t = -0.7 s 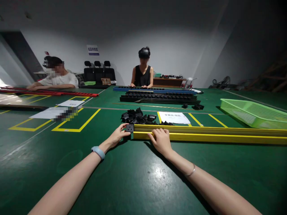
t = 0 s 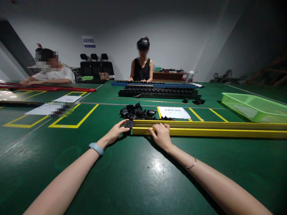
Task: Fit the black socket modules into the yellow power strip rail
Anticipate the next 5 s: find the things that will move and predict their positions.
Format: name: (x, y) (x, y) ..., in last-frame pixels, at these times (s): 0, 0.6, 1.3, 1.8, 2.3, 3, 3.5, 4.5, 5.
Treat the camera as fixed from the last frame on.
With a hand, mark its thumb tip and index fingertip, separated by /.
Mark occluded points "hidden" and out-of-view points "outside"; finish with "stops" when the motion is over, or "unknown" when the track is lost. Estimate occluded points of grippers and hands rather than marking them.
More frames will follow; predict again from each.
black socket module: (129, 124) (130, 124) (133, 124) (137, 123) (137, 124) (139, 124) (148, 126) (151, 124) (154, 125)
left hand: (129, 128)/(130, 119) (131, 128)/(131, 119) (127, 124)/(130, 123) (129, 126)/(133, 124) (127, 123)/(131, 122) (130, 127)/(133, 125) (137, 132)/(140, 126) (131, 127)/(133, 122) (127, 123)/(127, 117)
right hand: (149, 129)/(153, 131) (150, 130)/(152, 129) (150, 130)/(151, 129) (150, 132)/(148, 127) (147, 136)/(143, 129) (148, 131)/(146, 128) (154, 132)/(152, 125) (155, 131)/(151, 125) (154, 131)/(154, 126)

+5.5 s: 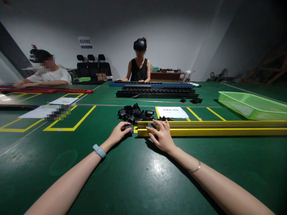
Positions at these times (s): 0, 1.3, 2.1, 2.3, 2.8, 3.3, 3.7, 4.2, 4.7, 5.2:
black socket module: (153, 125) (157, 125) stops
black socket module: (129, 128) (133, 127) (134, 126) (136, 126) (141, 126) (143, 126) (147, 126) (149, 126) stops
left hand: (131, 129)/(131, 125) (136, 133)/(131, 120) (137, 131)/(132, 120) (137, 132)/(133, 121) (137, 134)/(134, 120) (136, 131)/(133, 121) (139, 137)/(139, 124) (138, 135)/(139, 129) (135, 131)/(137, 129) (131, 129)/(132, 122)
right hand: (150, 134)/(147, 128) (143, 149)/(145, 149) (143, 148)/(144, 149) (143, 148)/(144, 148) (143, 148)/(145, 149) (143, 147)/(143, 145) (142, 140)/(142, 128) (143, 137)/(145, 128) (143, 136)/(146, 128) (144, 142)/(141, 130)

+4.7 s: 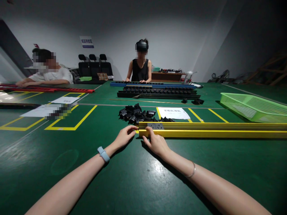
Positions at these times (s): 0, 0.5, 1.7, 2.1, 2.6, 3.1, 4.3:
black socket module: hidden hidden (129, 126) (130, 126) (130, 129) (132, 129) (135, 127)
left hand: (136, 132)/(138, 129) (132, 129)/(133, 122) (130, 127)/(132, 124) (127, 129)/(133, 121) (129, 133)/(133, 124) (134, 134)/(134, 125) (136, 131)/(134, 121)
right hand: (145, 137)/(147, 129) (145, 143)/(142, 131) (145, 143)/(141, 133) (144, 143)/(141, 135) stops

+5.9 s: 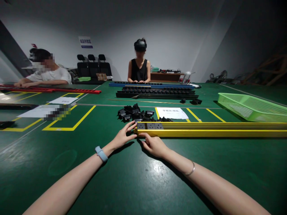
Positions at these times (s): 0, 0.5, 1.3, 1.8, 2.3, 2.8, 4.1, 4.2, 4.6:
black socket module: (159, 126) (159, 126) (159, 126) (159, 126) (162, 126) (166, 126) stops
black socket module: (151, 126) (151, 126) (151, 126) (151, 126) (155, 126) (158, 126) stops
black socket module: (141, 126) (144, 126) (144, 126) (144, 126) (148, 126) (151, 126) stops
left hand: (137, 135)/(135, 121) (137, 136)/(136, 122) (140, 137)/(139, 133) (137, 136)/(140, 133) (138, 135)/(141, 134) (130, 132)/(136, 130) (125, 124)/(128, 121) (123, 123)/(126, 123) (125, 126)/(127, 119)
right hand: (143, 143)/(140, 135) (144, 142)/(140, 134) (139, 138)/(139, 125) (140, 140)/(134, 130) (140, 138)/(138, 123) (143, 136)/(140, 123) (143, 136)/(139, 128) stops

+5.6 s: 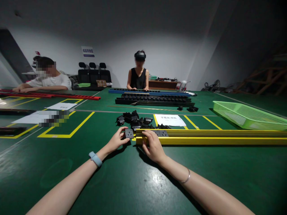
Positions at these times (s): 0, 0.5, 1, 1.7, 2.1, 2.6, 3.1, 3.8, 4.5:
black socket module: (129, 133) (131, 133) (131, 133) (133, 134) (133, 133) (137, 133) (141, 132) (141, 133) (144, 133)
left hand: (129, 139)/(129, 127) (131, 139)/(131, 128) (131, 139)/(130, 128) (132, 139)/(131, 128) (132, 139)/(132, 128) (132, 139)/(133, 128) (133, 141)/(135, 130) (137, 146)/(139, 144) (136, 146)/(139, 144)
right hand: (145, 142)/(143, 133) (137, 156)/(137, 156) (137, 156)/(136, 155) (137, 156)/(137, 155) (137, 155)/(137, 155) (137, 155)/(137, 155) (137, 155)/(137, 155) (139, 146)/(134, 137) (140, 145)/(135, 137)

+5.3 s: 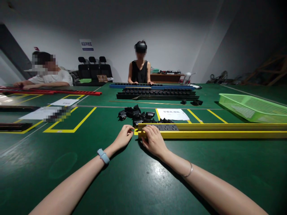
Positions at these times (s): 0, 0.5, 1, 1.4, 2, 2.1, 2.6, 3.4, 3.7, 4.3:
black socket module: (138, 123) (138, 123) (129, 126) (130, 126) (130, 127) (130, 127) (130, 128) (131, 129) (131, 127) (134, 128)
left hand: (133, 133)/(136, 131) (133, 131)/(137, 125) (125, 128)/(126, 124) (129, 128)/(128, 122) (130, 129)/(131, 122) (127, 128)/(131, 122) (129, 133)/(129, 124) (133, 132)/(130, 124) (133, 133)/(132, 123) (135, 133)/(133, 122)
right hand: (144, 137)/(141, 131) (140, 147)/(136, 146) stops

